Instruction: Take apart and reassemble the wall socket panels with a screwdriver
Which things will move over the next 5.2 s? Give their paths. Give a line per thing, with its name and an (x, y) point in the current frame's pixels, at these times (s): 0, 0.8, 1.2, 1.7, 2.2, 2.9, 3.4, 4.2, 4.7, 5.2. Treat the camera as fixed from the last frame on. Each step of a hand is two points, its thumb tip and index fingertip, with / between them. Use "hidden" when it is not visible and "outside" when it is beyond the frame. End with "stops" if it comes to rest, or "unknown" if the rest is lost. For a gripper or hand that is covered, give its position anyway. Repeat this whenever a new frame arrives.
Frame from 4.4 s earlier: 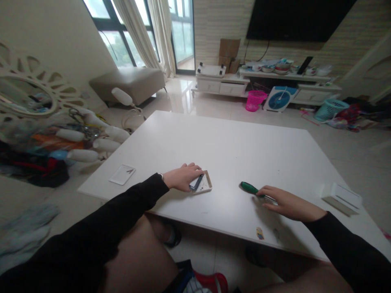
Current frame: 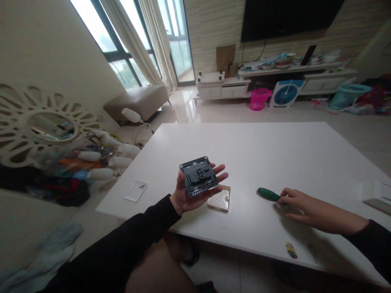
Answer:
white socket panel with dark rim: (199, 176) (220, 191) (223, 193) (222, 194) stops
left hand: (180, 171)/(214, 166) (227, 212)/(223, 187) (226, 215)/(224, 188) (227, 212)/(226, 189) (225, 207)/(224, 188) (225, 208)/(223, 190) (219, 194)/(217, 173) (148, 181)/(144, 179) (143, 189)/(142, 187) (149, 182)/(145, 181)

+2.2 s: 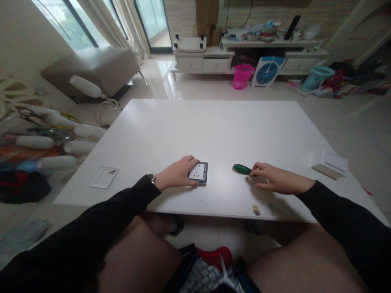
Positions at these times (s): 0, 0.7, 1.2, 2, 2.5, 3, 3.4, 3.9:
left hand: (202, 184)/(202, 167) (203, 184)/(201, 168) (196, 173)/(195, 152) (119, 166)/(114, 164) (113, 175)/(111, 172) (120, 167)/(115, 167) (122, 171)/(116, 172) unknown

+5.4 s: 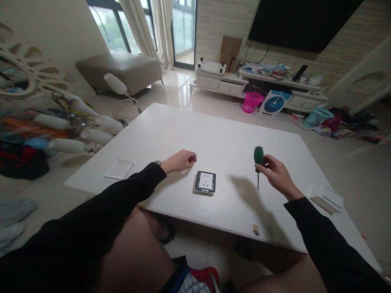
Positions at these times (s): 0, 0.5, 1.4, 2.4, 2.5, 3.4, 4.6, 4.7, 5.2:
green-handled screwdriver: (258, 161) (237, 152) (233, 156) (256, 155) (260, 153) (242, 147) (248, 144) stops
small metal screw: hidden hidden (203, 165) (208, 161) (208, 161) (195, 161) (201, 162) stops
left hand: (191, 164)/(193, 164) (197, 169)/(196, 171) (203, 168)/(202, 167) (209, 164)/(207, 162) (210, 164)/(206, 161) (198, 165)/(196, 159) (203, 166)/(202, 159) stops
right hand: (254, 164)/(256, 162) (237, 150)/(238, 151) (231, 153)/(232, 154) (246, 151)/(253, 150) (249, 151)/(257, 149) (214, 148)/(235, 143) (230, 143)/(244, 148) stops

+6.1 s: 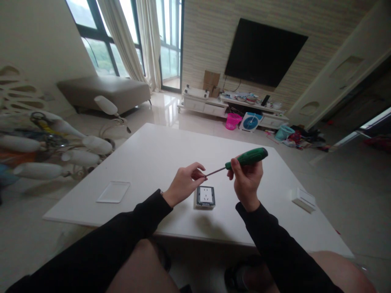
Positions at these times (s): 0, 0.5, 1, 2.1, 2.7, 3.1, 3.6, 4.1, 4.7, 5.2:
green-handled screwdriver: (243, 160) (242, 160) (236, 157) (228, 163) (219, 162) (218, 164) (217, 166) (219, 169) (220, 172) (220, 173)
left hand: (207, 179)/(205, 173) (207, 181)/(205, 174) (210, 183)/(207, 177) (226, 178)/(225, 171) (224, 172)/(219, 167) (224, 174)/(220, 169) (223, 176)/(218, 170) (223, 179)/(220, 175) (222, 182)/(220, 178) (222, 182)/(219, 179)
right hand: (231, 159)/(241, 162) (227, 157)/(234, 162) (220, 158)/(228, 161) (217, 166)/(225, 168) (216, 197)/(221, 183) (207, 210)/(213, 185) (201, 208)/(207, 190) stops

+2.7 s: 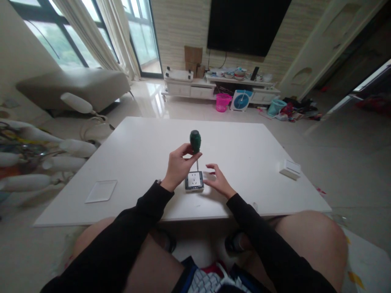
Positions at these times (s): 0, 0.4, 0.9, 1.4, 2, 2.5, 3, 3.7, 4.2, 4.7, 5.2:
green-handled screwdriver: (195, 145) (196, 147) (195, 149) (197, 152) (200, 155) (201, 156) (201, 156) (202, 157) (202, 158) stops
left hand: (201, 154)/(198, 150) (202, 157)/(198, 152) (201, 159)/(197, 154) (202, 162)/(199, 158) (203, 164)/(201, 161) (203, 165)/(201, 162) (204, 165)/(201, 162) (203, 166)/(202, 163) (204, 166)/(202, 163) stops
right hand: (202, 179)/(206, 166) (196, 193)/(199, 169) (189, 193)/(193, 175) (189, 193)/(193, 174) (189, 192)/(194, 176) (189, 192)/(193, 175) (189, 192)/(194, 175) (189, 192)/(193, 174) (189, 192)/(193, 173) (189, 192)/(193, 171) (189, 192)/(193, 169)

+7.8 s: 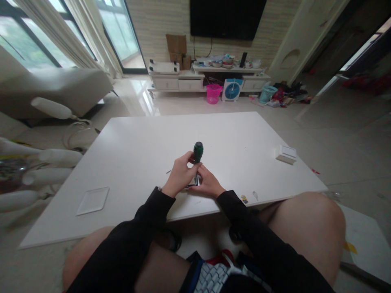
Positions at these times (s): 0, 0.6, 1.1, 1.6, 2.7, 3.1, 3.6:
left hand: (199, 164)/(199, 161) (198, 165)/(200, 162) (198, 167)/(198, 159) (200, 160)/(196, 158) (196, 165)/(195, 154) (200, 164)/(198, 155) (200, 164)/(197, 157)

